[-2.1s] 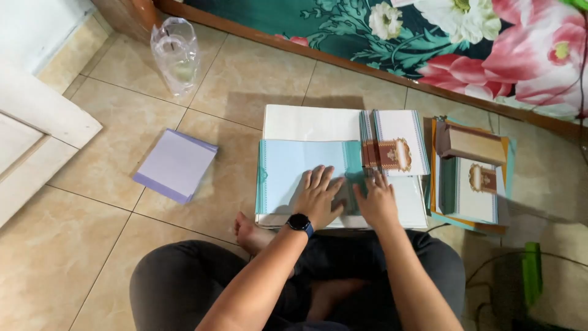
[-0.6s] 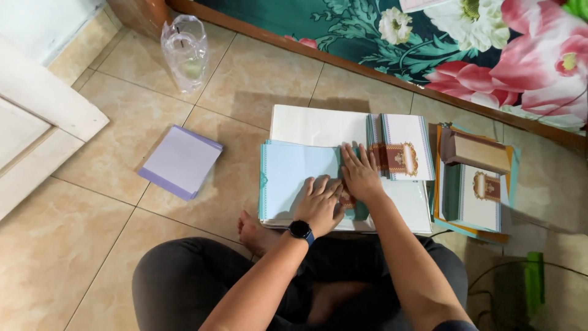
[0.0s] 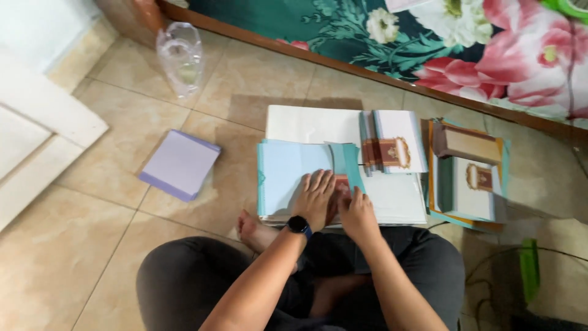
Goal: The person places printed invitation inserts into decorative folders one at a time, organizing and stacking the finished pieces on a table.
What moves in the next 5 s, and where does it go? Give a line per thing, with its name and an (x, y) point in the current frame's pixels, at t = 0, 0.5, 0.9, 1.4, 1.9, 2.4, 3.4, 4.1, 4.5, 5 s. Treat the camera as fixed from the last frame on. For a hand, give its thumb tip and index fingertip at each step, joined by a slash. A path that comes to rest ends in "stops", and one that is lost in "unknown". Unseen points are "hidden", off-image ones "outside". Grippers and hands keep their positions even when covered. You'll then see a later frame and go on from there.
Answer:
teal and white invitation card: (308, 179) (311, 175) (299, 177) (289, 184) (291, 185) (291, 182) (404, 144) stops
teal and white invitation card: hidden hidden (333, 176) (333, 176) (333, 176) (333, 176) (305, 180) stops
left hand: (333, 201)/(334, 178) (318, 183)/(324, 170) (278, 179)/(280, 177) (298, 188)/(291, 184) (294, 188)/(290, 165) (290, 223)/(297, 198) (344, 204)/(342, 181) (337, 195)/(333, 176) (335, 196)/(333, 176) (330, 196)/(336, 180)
right hand: (342, 205)/(353, 189) (342, 196)/(345, 178) (303, 217)/(295, 205) (314, 212)/(313, 198) (299, 178)/(300, 154) (317, 221)/(318, 201) (356, 185)/(370, 173) (350, 199)/(369, 182) (346, 201)/(361, 180) (344, 199)/(337, 180)

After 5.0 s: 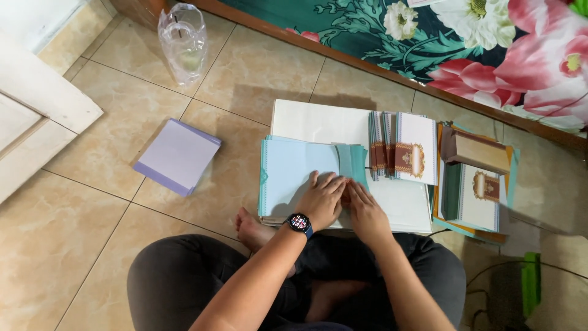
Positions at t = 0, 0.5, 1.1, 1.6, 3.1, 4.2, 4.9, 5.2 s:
teal and white invitation card: (312, 179) (315, 180) (315, 181) (296, 173) (309, 164) (422, 148) stops
teal and white invitation card: hidden hidden hidden (348, 178) (348, 178) (321, 180) (312, 177) (315, 176)
left hand: (339, 200)/(346, 183) (341, 199)/(341, 182) (339, 195)/(342, 171) (313, 184)/(305, 177) (315, 201)/(293, 169) (353, 211)/(356, 190) (347, 202)/(341, 179) (345, 200)/(342, 178)
right hand: (353, 204)/(347, 184) (348, 211)/(350, 189) (346, 198)/(353, 200) (313, 225)/(312, 204) (316, 193)/(325, 179) (361, 198)/(379, 182) (342, 165)/(345, 144) (351, 200)/(349, 176)

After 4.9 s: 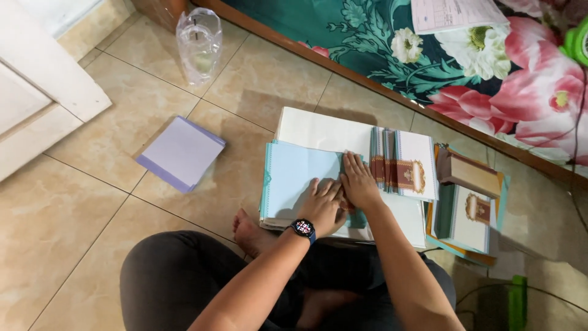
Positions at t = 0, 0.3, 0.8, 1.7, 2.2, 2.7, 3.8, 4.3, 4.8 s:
teal and white invitation card: (312, 185) (316, 184) (318, 186) (305, 192) (302, 192) (312, 195) (410, 165) stops
teal and white invitation card: hidden hidden hidden (343, 179) (343, 179) (343, 179) (313, 186) (309, 186) (314, 189)
left hand: (345, 212)/(341, 189) (344, 209)/(341, 188) (342, 210)/(344, 178) (304, 200)/(307, 179) (303, 197)/(303, 174) (310, 200)/(305, 172) (343, 217)/(350, 194) (341, 211)/(341, 198) (336, 211)/(340, 192)
right hand: (342, 175)/(345, 156) (349, 210)/(348, 187) (350, 201)/(360, 202) (316, 213)/(317, 198) (316, 206)/(321, 179) (325, 201)/(331, 198) (354, 214)/(370, 193) (347, 187)/(346, 166) (348, 235)/(356, 219)

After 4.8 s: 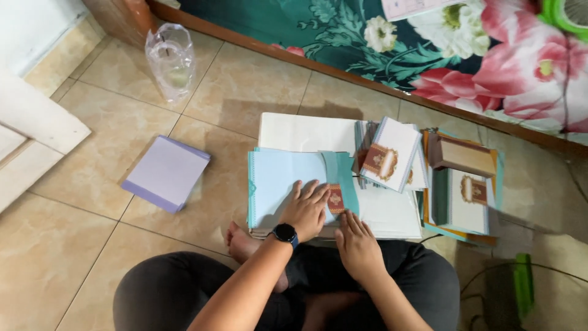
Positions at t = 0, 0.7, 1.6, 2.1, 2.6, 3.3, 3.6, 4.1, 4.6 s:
teal and white invitation card: (301, 189) (280, 178) (277, 179) (270, 180) (388, 154) (383, 159) stops
teal and white invitation card: hidden (321, 183) (321, 183) (321, 183) (321, 183) (307, 184) (297, 184) (293, 183) (304, 190)
left hand: (323, 210)/(326, 190) (290, 178)/(271, 157) (275, 185)/(268, 166) (264, 183)/(255, 185) (336, 184)/(330, 163) (334, 207)/(338, 183) (329, 193)/(334, 170) (324, 197)/(324, 185) (327, 193)/(327, 175)
right hand: (337, 233)/(344, 215) (290, 229)/(293, 201) (284, 182)/(290, 159) (292, 227)/(295, 199) (400, 179)/(405, 170) (339, 207)/(362, 189) (326, 213)/(324, 200) (332, 178)/(331, 154) (332, 205)/(345, 199)

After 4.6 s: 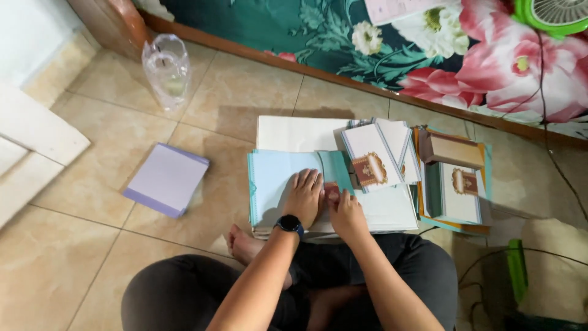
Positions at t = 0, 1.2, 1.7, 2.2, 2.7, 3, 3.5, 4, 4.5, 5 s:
teal and white invitation card: (300, 188) (275, 193) (274, 195) (273, 194) (287, 189) (333, 162) (375, 150) (379, 152) stops
teal and white invitation card: hidden (324, 183) (324, 183) (324, 183) (324, 183) (324, 183) (324, 183) (324, 183) (300, 185) (300, 185)
left hand: (322, 191)/(321, 175) (268, 188)/(258, 189) (266, 194)/(252, 172) (261, 205)/(243, 203) (258, 222)/(257, 213) (319, 199)/(317, 193) (320, 197)/(313, 184) (321, 200)/(322, 181) (316, 199)/(325, 179) (319, 203)/(322, 185)
right hand: (328, 203)/(340, 197) (290, 211)/(292, 191) (277, 180)/(282, 157) (299, 245)/(300, 219) (310, 230)/(320, 205) (348, 192)/(353, 190) (352, 171)/(375, 149) (357, 174)/(370, 158) (332, 205)/(342, 184) (340, 198)/(355, 182)

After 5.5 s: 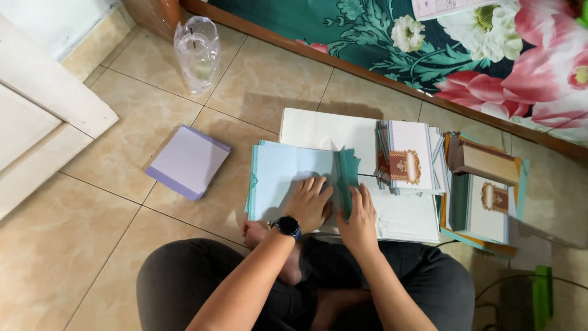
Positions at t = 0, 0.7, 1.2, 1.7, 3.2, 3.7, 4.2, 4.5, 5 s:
teal and white invitation card: (305, 184) (303, 179) (307, 177) (310, 178) (337, 182) (416, 155) (426, 158) stops
teal and white invitation card: hidden hidden hidden hidden (351, 216) (351, 216) (323, 188) (286, 193) (283, 193)
left hand: (328, 205)/(330, 189) (323, 197)/(325, 195) (321, 200)/(329, 190) (315, 175)/(315, 160) (322, 196)/(312, 166) (325, 201)/(339, 189) (338, 208)/(338, 193) (325, 203)/(342, 175) (332, 200)/(339, 179)
right hand: (339, 209)/(350, 186) (332, 171)/(336, 150) (337, 199)/(351, 192) (343, 203)/(337, 179) (354, 199)/(359, 191) (435, 174)/(451, 161) (347, 206)/(365, 185) (342, 218)/(338, 194) (341, 212)/(337, 196)

